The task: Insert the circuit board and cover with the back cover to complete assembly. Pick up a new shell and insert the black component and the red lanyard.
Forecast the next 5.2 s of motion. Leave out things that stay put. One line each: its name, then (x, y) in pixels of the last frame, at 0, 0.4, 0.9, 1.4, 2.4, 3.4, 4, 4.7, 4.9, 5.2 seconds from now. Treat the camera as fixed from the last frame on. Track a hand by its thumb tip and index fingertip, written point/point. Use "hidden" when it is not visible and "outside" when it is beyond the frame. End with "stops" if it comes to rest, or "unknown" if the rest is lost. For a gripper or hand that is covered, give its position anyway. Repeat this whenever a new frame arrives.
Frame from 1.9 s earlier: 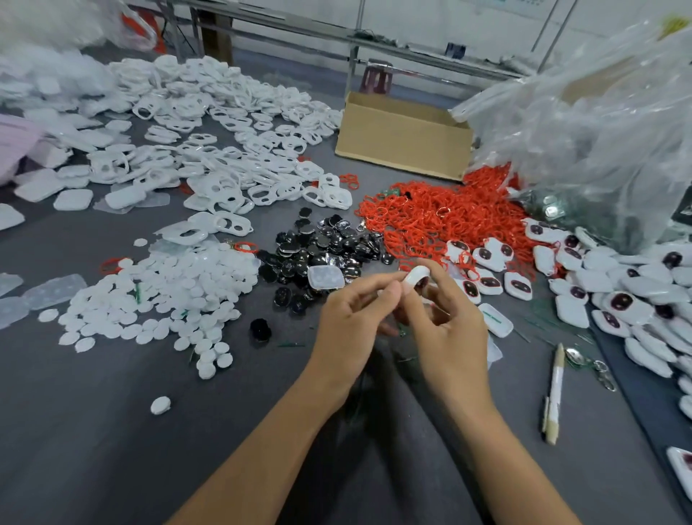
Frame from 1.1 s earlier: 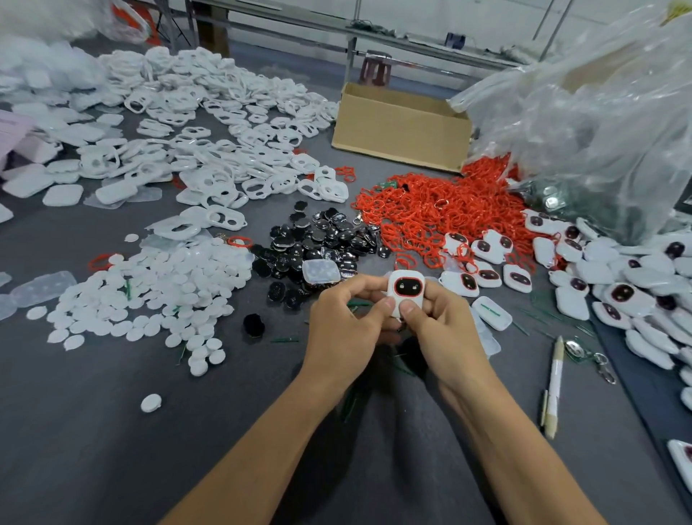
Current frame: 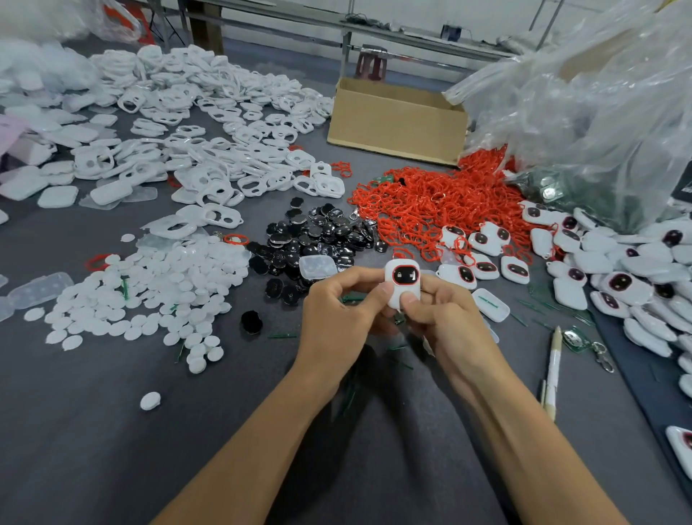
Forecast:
white plastic device with red-rimmed black face: (402, 283) (401, 283) (388, 287) (378, 287) (362, 298) (393, 282) (383, 305) (446, 283) (388, 311) (408, 298)
left hand: (389, 286)/(396, 277) (397, 271)/(415, 274) (327, 239)/(341, 235) (320, 237)/(345, 248) (340, 244)/(383, 264) (328, 251)/(357, 255) (323, 248)/(352, 255) (304, 239)/(337, 253) (290, 240)/(326, 256) (307, 239)/(328, 256)
right hand: (395, 301)/(383, 290) (402, 282)/(383, 294) (389, 284)/(393, 291) (374, 292)/(373, 271) (360, 308)/(350, 295) (380, 282)/(400, 271) (346, 303)/(381, 313) (380, 243)/(425, 273) (365, 289)/(392, 303) (381, 282)/(400, 298)

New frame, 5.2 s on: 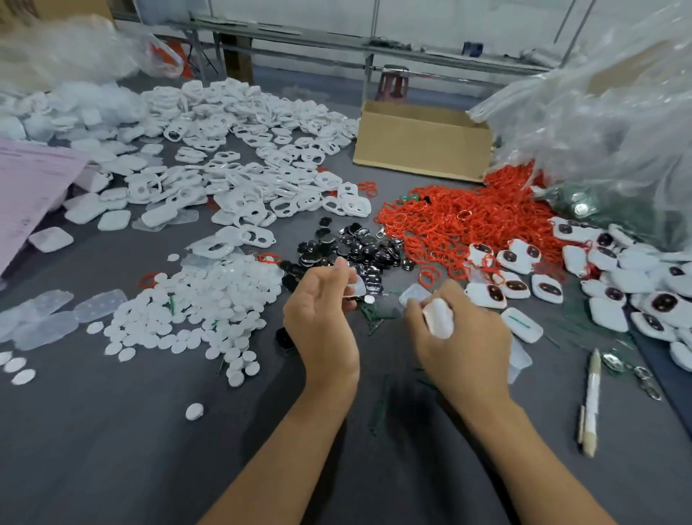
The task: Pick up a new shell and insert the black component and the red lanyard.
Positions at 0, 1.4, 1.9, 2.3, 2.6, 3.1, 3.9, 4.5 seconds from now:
white plastic device with red-rimmed black face: (438, 318) (430, 309) (423, 294) (415, 287) (415, 283) (417, 300) (396, 323) (413, 297)
left hand: (340, 261)/(359, 276) (380, 282)/(394, 287) (412, 291)/(417, 278) (421, 297)/(415, 264) (427, 296)/(421, 266) (427, 307)/(420, 283) (335, 256)/(360, 260) (349, 258)/(371, 265)
right hand: (410, 302)/(430, 318) (432, 317)/(418, 295) (419, 311)/(410, 273) (410, 311)/(418, 261) (411, 313)/(426, 272) (402, 333)/(407, 289) (384, 340)/(382, 296) (384, 321)/(409, 275)

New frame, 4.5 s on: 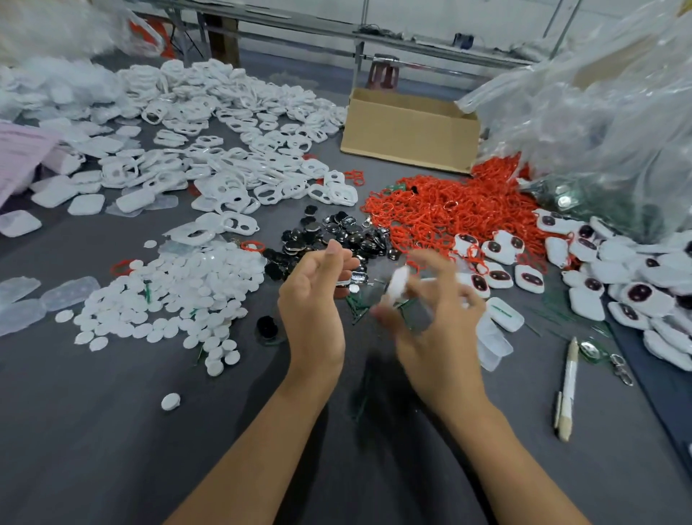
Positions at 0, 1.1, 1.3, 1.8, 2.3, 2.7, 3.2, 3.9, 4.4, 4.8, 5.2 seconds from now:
white plastic device with red-rimmed black face: (397, 286) (392, 301) (398, 306) (397, 302) (406, 272) (398, 279) (385, 283) (387, 283) (386, 288) (382, 291) (394, 290)
left hand: (332, 245)/(355, 253) (329, 242)/(356, 258) (329, 243)/(357, 258) (348, 253)/(370, 264) (414, 288)/(418, 266) (389, 265)/(417, 258) (378, 263)/(387, 278) (401, 292)/(377, 253) (406, 298)/(385, 257) (399, 299)/(388, 267) (378, 294)/(384, 268)
right hand: (367, 309)/(393, 263) (380, 317)/(376, 281) (389, 325)/(379, 291) (384, 319)/(378, 280) (411, 281)/(392, 281) (408, 280)/(380, 302) (389, 291)/(398, 290) (409, 285)/(407, 288) (408, 287)/(405, 292) (407, 287)/(405, 295) (393, 304)/(401, 266)

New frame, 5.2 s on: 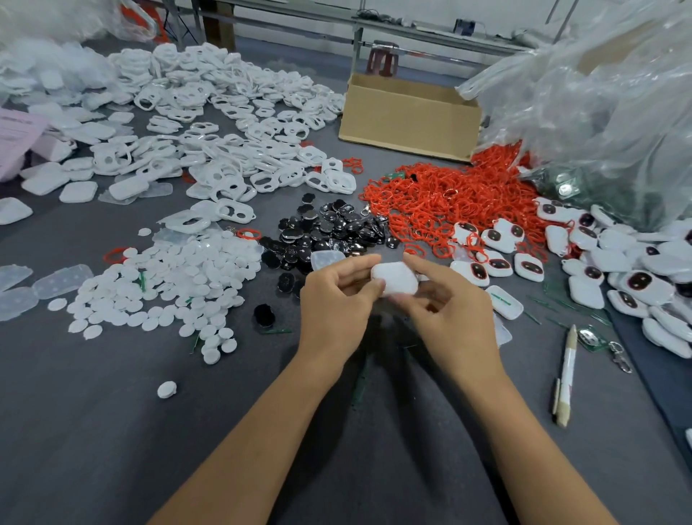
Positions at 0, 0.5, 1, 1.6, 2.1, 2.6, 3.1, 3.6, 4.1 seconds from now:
white plastic device with red-rimmed black face: (394, 278) (399, 265) (390, 262) (386, 265) (391, 273) (406, 285) (410, 284) (395, 271) (390, 267)
left hand: (377, 282)/(383, 255) (404, 276)/(401, 243) (405, 262)/(406, 238) (405, 268)/(407, 252) (375, 265)/(387, 242) (392, 282)/(402, 263) (394, 280)/(404, 264) (383, 250)/(412, 253) (402, 265)/(374, 241)
right hand: (393, 291)/(401, 253) (397, 281)/(392, 248) (391, 282)/(388, 251) (388, 288)/(378, 262) (391, 283)/(381, 268) (398, 298)/(388, 275) (400, 298)/(392, 274) (406, 275)/(376, 288) (408, 275)/(412, 281)

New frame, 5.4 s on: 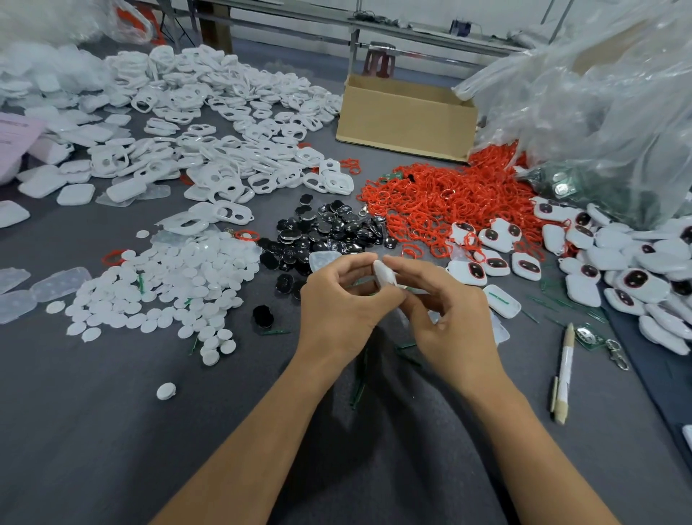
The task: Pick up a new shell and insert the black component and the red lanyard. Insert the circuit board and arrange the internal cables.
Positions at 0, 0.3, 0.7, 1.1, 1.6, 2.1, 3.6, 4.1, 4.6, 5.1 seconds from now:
white plastic device with red-rimmed black face: (385, 275) (391, 277) (392, 279) (386, 281) (383, 282) (386, 285) (360, 285) (376, 294) (356, 284) (357, 282)
green circuit board with coin battery: (587, 337) (587, 337) (587, 337) (587, 337) (587, 337) (587, 337) (587, 337) (618, 326) (381, 266) (382, 277)
left hand: (393, 282)/(386, 260) (396, 285)/(383, 260) (399, 290)/(380, 263) (396, 294)/(380, 265) (391, 289)/(365, 249) (406, 292)/(403, 263) (423, 277)/(346, 307) (435, 281)/(359, 303) (353, 282)/(339, 296) (346, 273)/(342, 291)
right hand: (396, 292)/(383, 256) (405, 289)/(388, 258) (408, 290)/(393, 262) (405, 295)/(387, 264) (399, 293)/(384, 261) (405, 285)/(402, 256) (605, 332)/(586, 314) (585, 336)/(608, 321) (376, 267)/(369, 263) (377, 272)/(371, 264)

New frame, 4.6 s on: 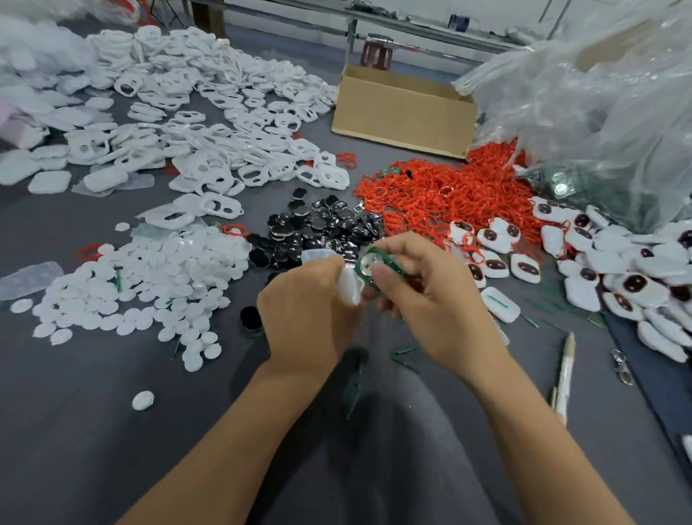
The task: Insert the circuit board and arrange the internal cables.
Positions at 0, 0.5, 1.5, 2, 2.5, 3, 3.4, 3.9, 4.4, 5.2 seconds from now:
white plastic device with red-rimmed black face: (349, 285) (351, 282) (357, 291) (364, 291) (365, 299) (363, 298) (367, 304) (364, 303) (362, 307) (349, 282)
green circuit board with coin battery: (377, 267) (378, 279) (383, 292) (393, 285) (392, 292) (386, 289) (386, 290) (389, 292) (387, 295) (407, 285)
left hand: (346, 282)/(331, 297) (339, 273)/(335, 292) (355, 299)/(337, 308) (381, 301)/(359, 286) (375, 304)/(358, 295) (377, 299)/(354, 297) (374, 296)/(357, 288) (379, 300)/(360, 295) (375, 299)/(357, 292) (385, 283)/(352, 286)
right hand: (371, 267)/(364, 263) (372, 273)/(366, 264) (377, 283)/(371, 294) (386, 280)/(379, 279) (385, 289)/(382, 297) (380, 282)/(376, 292) (381, 295)/(385, 303) (386, 292)/(388, 303) (380, 294)/(384, 309) (399, 276)/(394, 292)

